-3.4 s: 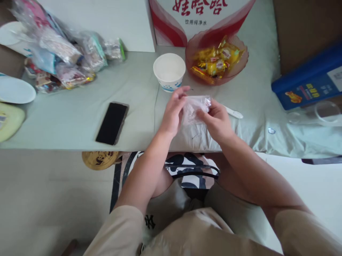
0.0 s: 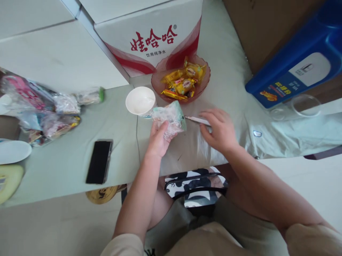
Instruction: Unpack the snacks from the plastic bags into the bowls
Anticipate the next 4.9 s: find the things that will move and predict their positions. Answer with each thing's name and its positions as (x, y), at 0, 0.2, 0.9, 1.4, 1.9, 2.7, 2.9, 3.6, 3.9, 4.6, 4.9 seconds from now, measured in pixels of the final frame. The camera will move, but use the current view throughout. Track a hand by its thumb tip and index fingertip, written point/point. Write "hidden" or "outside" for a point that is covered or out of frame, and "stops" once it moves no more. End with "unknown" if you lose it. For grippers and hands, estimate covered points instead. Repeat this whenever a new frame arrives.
long clear plastic bag: (168, 122) (162, 121) (149, 120) (173, 133) (178, 125) (183, 128) (186, 129) (173, 140) (170, 138) (167, 133) (158, 131)
mint green snack packet: (169, 118) (163, 117) (151, 115) (173, 127) (169, 124) (175, 129) (174, 130) (179, 133) (179, 128) (186, 124) (213, 106)
white utility knife: (202, 122) (205, 121) (194, 121) (202, 118) stops
left hand: (169, 120)/(165, 117) (164, 121)/(159, 115) (152, 120)/(149, 115) (167, 124)/(165, 125) (148, 129)/(143, 124) (165, 134)/(162, 126) (161, 130)/(161, 129) (162, 126)/(163, 136) (159, 126)/(163, 134) (144, 123)/(144, 139) (128, 129)/(130, 141)
right hand: (199, 127)/(194, 120) (208, 124)/(208, 120) (196, 127)/(199, 133) (185, 143)/(176, 131) (205, 122)/(200, 112) (191, 136)/(182, 129) (189, 143)/(188, 143) (184, 141)/(185, 123) (183, 133)/(176, 123) (186, 130)/(183, 119) (210, 114)/(208, 100)

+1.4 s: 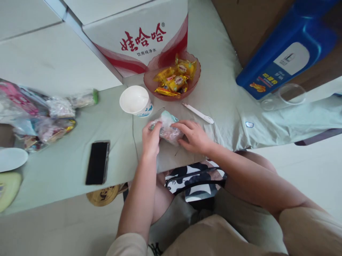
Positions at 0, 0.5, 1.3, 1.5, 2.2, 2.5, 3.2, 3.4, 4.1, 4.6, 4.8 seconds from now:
long clear plastic bag: (168, 129) (173, 122) (177, 125) (180, 125) (168, 136) (165, 134) (162, 130) (152, 129) (150, 130) (155, 137) (157, 142)
mint green snack packet: (168, 124) (164, 122) (170, 126) (169, 127) (174, 129) (173, 124) (180, 120) (205, 100) (192, 79) stops
left hand: (161, 121)/(160, 122) (143, 127)/(138, 123) (161, 131)/(158, 124) (157, 128)/(156, 127) (157, 123)/(158, 133) (154, 123)/(158, 130) (138, 121)/(140, 137) (123, 129)/(126, 141) (128, 126)/(129, 137) (141, 122)/(138, 138) (144, 123)/(142, 137)
right hand: (180, 139)/(171, 127) (198, 116)/(192, 108) (186, 132)/(177, 125) (184, 139)/(183, 139) (179, 137)/(179, 119) (176, 128)/(170, 120) (180, 125)/(177, 115) (201, 108)/(199, 95) (193, 77)/(191, 74) (181, 122)/(171, 100) (175, 144)/(172, 114)

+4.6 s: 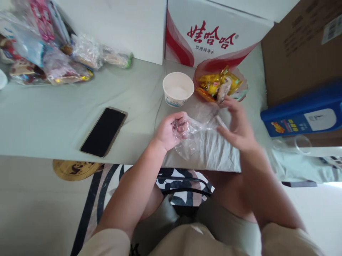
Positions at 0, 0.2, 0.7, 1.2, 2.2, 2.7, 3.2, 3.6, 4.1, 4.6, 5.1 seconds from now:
long clear plastic bag: (193, 129) (192, 135) (194, 133) (196, 130) (196, 128) (201, 129) (194, 145) (189, 158) (197, 151) (202, 129) (204, 124)
left hand: (185, 109)/(175, 123) (187, 111)/(179, 124) (175, 97)/(175, 112) (177, 121)/(168, 101) (175, 113)/(168, 105) (171, 107)/(160, 117) unknown
right hand: (218, 126)/(218, 102) (201, 144)/(207, 116) (225, 125)/(223, 132) (233, 116)/(230, 122) (230, 120)/(228, 116) (237, 128)/(236, 130) (235, 115)/(226, 120) (197, 148)/(194, 142) (203, 140)/(203, 144) (212, 121)/(213, 117) (216, 128)/(223, 111)

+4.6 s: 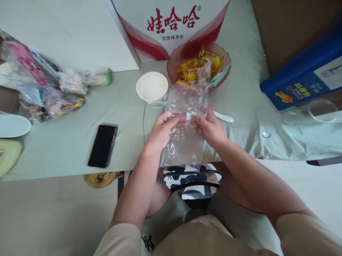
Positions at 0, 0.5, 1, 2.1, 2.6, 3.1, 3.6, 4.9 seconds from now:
long clear plastic bag: (185, 124) (185, 119) (186, 121) (188, 128) (183, 135) (184, 122) (188, 126) (188, 118)
left hand: (183, 116)/(181, 114) (176, 116)/(165, 103) (176, 123)/(177, 118) (180, 123)/(179, 123) (177, 116)/(172, 118) (176, 113)/(170, 119) (167, 114)/(167, 118) (183, 123)/(178, 112)
right hand: (193, 114)/(198, 108) (197, 121)/(204, 99) (197, 120)/(192, 118) (201, 122)/(196, 126) (191, 127)/(193, 119) (191, 121)/(192, 123) (207, 113)/(202, 120) (194, 119)/(187, 120)

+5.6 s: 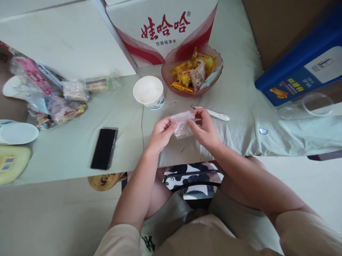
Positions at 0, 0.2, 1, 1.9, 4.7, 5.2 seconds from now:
long clear plastic bag: (183, 124) (183, 128) (185, 119) (197, 122) hidden hidden
blue snack packet in clear plastic bag: (75, 90) (75, 90) (75, 90) (75, 90) (146, 94) (177, 106)
left hand: (180, 121)/(181, 121) (181, 123)/(180, 120) (185, 127)/(182, 124) (166, 122)/(165, 124) (181, 140)/(188, 139) (185, 114)/(180, 104)
right hand: (187, 121)/(190, 116) (183, 125)/(185, 118) (184, 124)/(186, 120) (199, 129)/(206, 131) (146, 120)/(149, 92) (188, 126)/(186, 110)

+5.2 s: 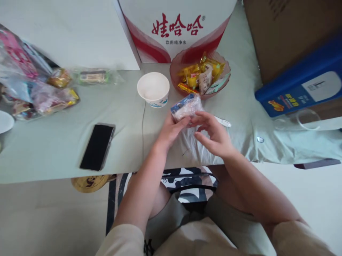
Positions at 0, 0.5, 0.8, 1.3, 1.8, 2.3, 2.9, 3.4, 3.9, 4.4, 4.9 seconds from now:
white utility knife: (220, 121) (218, 111) (206, 116) (216, 120) (234, 115) stops
blue snack packet in clear plastic bag: (186, 108) (187, 109) (186, 111) (188, 110) (192, 109) (198, 118) (200, 120) (202, 119) (206, 118) (204, 119) (203, 119)
left hand: (194, 117)/(187, 106) (183, 113)/(171, 103) (183, 119)/(172, 103) (183, 117)/(173, 103) (170, 106)/(167, 106) (175, 107)/(173, 112) (174, 119)/(175, 110) (180, 118)/(178, 116) (175, 114)/(171, 111) (172, 115)/(169, 115) (168, 110)/(163, 111)
right hand: (195, 129)/(194, 114) (216, 117)/(212, 117) (206, 121)/(200, 124) (216, 121)/(211, 120) (205, 125)/(199, 118) (201, 127)/(197, 125) (204, 126)/(198, 127) (211, 126)/(207, 129) (210, 124)/(207, 120) (215, 126)/(210, 126) (218, 126)/(210, 125)

